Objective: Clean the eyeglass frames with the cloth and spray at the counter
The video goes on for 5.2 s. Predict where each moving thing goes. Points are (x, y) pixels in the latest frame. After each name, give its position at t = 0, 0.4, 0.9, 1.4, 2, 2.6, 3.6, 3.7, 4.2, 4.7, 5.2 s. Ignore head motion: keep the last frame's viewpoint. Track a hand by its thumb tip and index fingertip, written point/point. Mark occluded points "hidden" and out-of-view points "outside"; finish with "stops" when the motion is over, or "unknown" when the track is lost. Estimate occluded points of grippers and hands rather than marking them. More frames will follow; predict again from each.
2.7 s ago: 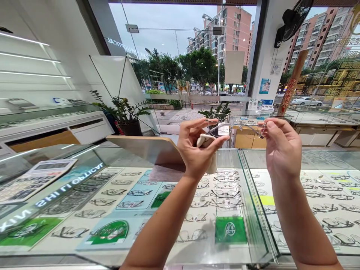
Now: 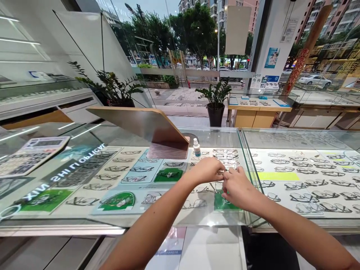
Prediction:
clear-framed eyeglasses: (222, 178) (221, 179) (225, 149) (229, 148) (227, 146) (228, 149) (230, 154) (229, 155) (227, 149) (227, 153) (227, 153)
left hand: (219, 176)/(215, 178) (219, 178)/(216, 180) (224, 148)/(221, 151) (230, 153)/(228, 150) (227, 151)/(226, 148) (233, 155)/(230, 155) (231, 156)/(229, 153) (231, 157)/(225, 152) (215, 144)/(211, 148) (201, 151)/(199, 149) (201, 147)/(192, 134)
right hand: (221, 193)/(226, 195) (216, 183)/(220, 185) (233, 154)/(232, 156) (232, 154)/(232, 159) (244, 144)/(258, 135) (238, 150)/(248, 139) (229, 157)/(226, 151) (229, 156)/(226, 153) (244, 144)/(239, 147) stops

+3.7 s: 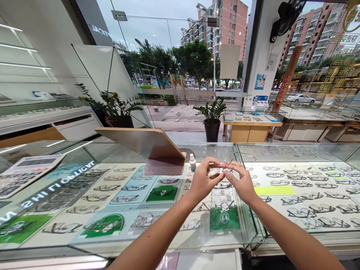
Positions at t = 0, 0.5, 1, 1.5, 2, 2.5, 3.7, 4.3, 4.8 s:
small white spray bottle: (192, 163) (192, 163) (192, 157) (191, 158) (191, 155) (200, 164) (208, 170) (216, 178) (194, 153)
left hand: (225, 171)/(220, 166) (210, 159)/(206, 163) (197, 166)/(195, 164) (197, 162)/(188, 150) (197, 156)/(195, 153) (192, 144)/(203, 164) (217, 163)/(212, 171) (228, 176)/(218, 179) (198, 155)/(198, 151)
right hand: (223, 170)/(220, 167) (236, 158)/(232, 161) (236, 159)/(233, 162) (237, 158)/(233, 161) (237, 157)/(233, 160) (236, 159)/(233, 160) (222, 176)/(222, 182) (229, 165)/(227, 170) (230, 163)/(228, 168)

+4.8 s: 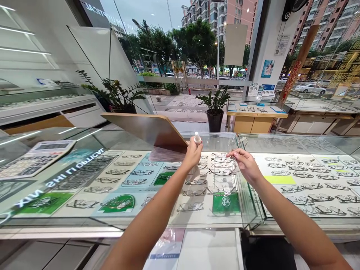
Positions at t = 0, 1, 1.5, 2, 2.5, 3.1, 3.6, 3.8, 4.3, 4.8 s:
clear-framed eyeglasses: (223, 163) (223, 163) (222, 163) (221, 164) (221, 164) (223, 163) (233, 152) (235, 151) (239, 148) (237, 151)
beige cleaning cloth: (193, 173) (193, 173) (193, 173) (193, 173) (188, 175) (207, 143) (222, 160) (226, 160) (220, 160) (227, 159)
left hand: (201, 144)/(201, 140) (200, 150)/(200, 144) (199, 144)/(196, 142) (195, 161)/(194, 158) (194, 167)/(197, 165) (202, 137)/(199, 138) (221, 149)/(216, 145) (220, 148)/(213, 140) (216, 147)/(208, 139) (223, 153)/(215, 142)
right hand: (233, 151)/(231, 156) (231, 153)/(231, 158) (230, 154)/(230, 158) (230, 154)/(230, 158) (230, 154)/(230, 158) (231, 152)/(231, 156) (239, 150)/(238, 155) (240, 149)/(238, 153) (244, 148)/(242, 152) (244, 150)/(242, 154)

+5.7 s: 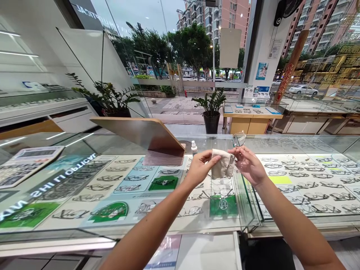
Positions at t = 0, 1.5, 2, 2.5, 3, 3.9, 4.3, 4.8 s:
clear-framed eyeglasses: (235, 150) (230, 154) (229, 155) (229, 156) (227, 156) (227, 156) (226, 157) (220, 154)
beige cleaning cloth: (223, 164) (223, 161) (225, 165) (226, 168) (222, 166) (221, 164) (220, 160) (217, 153)
left hand: (221, 156)/(221, 157) (227, 160)/(226, 160) (229, 166)/(232, 158) (229, 162)/(226, 171) (232, 165)/(226, 167) (227, 159)/(224, 166) (219, 152)/(215, 167) (214, 148)/(214, 157)
right hand: (240, 149)/(237, 152) (231, 153)/(228, 156) (229, 154)/(226, 157) (230, 155)/(227, 158) (228, 159)/(229, 161) (228, 159)/(227, 157) (232, 156)/(232, 159) (223, 163)/(226, 167)

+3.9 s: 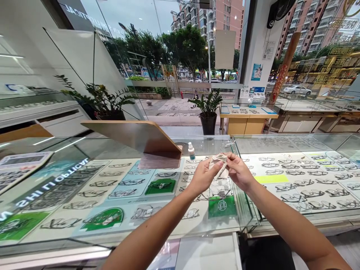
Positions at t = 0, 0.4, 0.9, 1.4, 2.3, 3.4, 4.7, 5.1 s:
clear-framed eyeglasses: (224, 157) (223, 158) (217, 155) (218, 162) (217, 160) (214, 156) (218, 162) (217, 148)
beige cleaning cloth: (218, 165) (217, 161) (214, 154) (217, 155) (214, 158) (210, 158) hidden (193, 155)
left hand: (224, 160)/(221, 167) (216, 153)/(213, 169) (211, 149)/(212, 159) (217, 157)/(218, 157) (221, 163)/(217, 156) (214, 152)/(214, 154) (220, 169)/(217, 150) (211, 155)/(199, 142)
right hand: (225, 160)/(224, 158) (229, 157)/(230, 160) (221, 164)/(224, 168) (222, 162)/(222, 166) (220, 166)/(217, 169) (216, 168)/(218, 171) (224, 160)/(227, 167) (235, 155)/(232, 141)

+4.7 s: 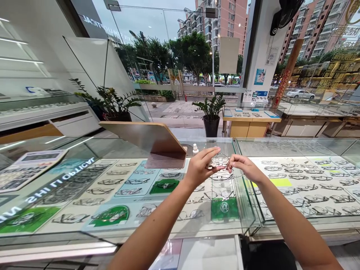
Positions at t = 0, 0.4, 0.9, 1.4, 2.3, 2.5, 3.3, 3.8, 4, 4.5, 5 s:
clear-framed eyeglasses: (222, 164) (221, 150) (222, 106) (228, 110) (224, 111) (223, 109) (227, 108) (229, 110) (228, 111) (224, 111) (225, 105)
beige cleaning cloth: hidden (198, 156) (186, 117) (192, 120) (196, 117) (193, 115) (195, 117) (195, 118) (195, 117) (196, 120) (192, 115)
left hand: (224, 170)/(221, 152) (215, 156)/(204, 144) (215, 110)/(190, 90) (217, 120)/(203, 102) (219, 116)/(205, 101) (214, 113)/(202, 99) (217, 114)/(205, 107) (219, 116)/(204, 111) (219, 117)/(202, 112) (219, 116)/(203, 107) (215, 111)/(201, 101)
right hand: (228, 162)/(231, 168) (239, 157)/(236, 143) (239, 122)/(249, 90) (241, 119)/(249, 104) (237, 118)/(242, 108) (236, 117)/(244, 108) (239, 115)/(247, 104) (241, 115)/(247, 106) (241, 117)/(247, 107) (238, 119)/(240, 109) (238, 113)/(245, 101)

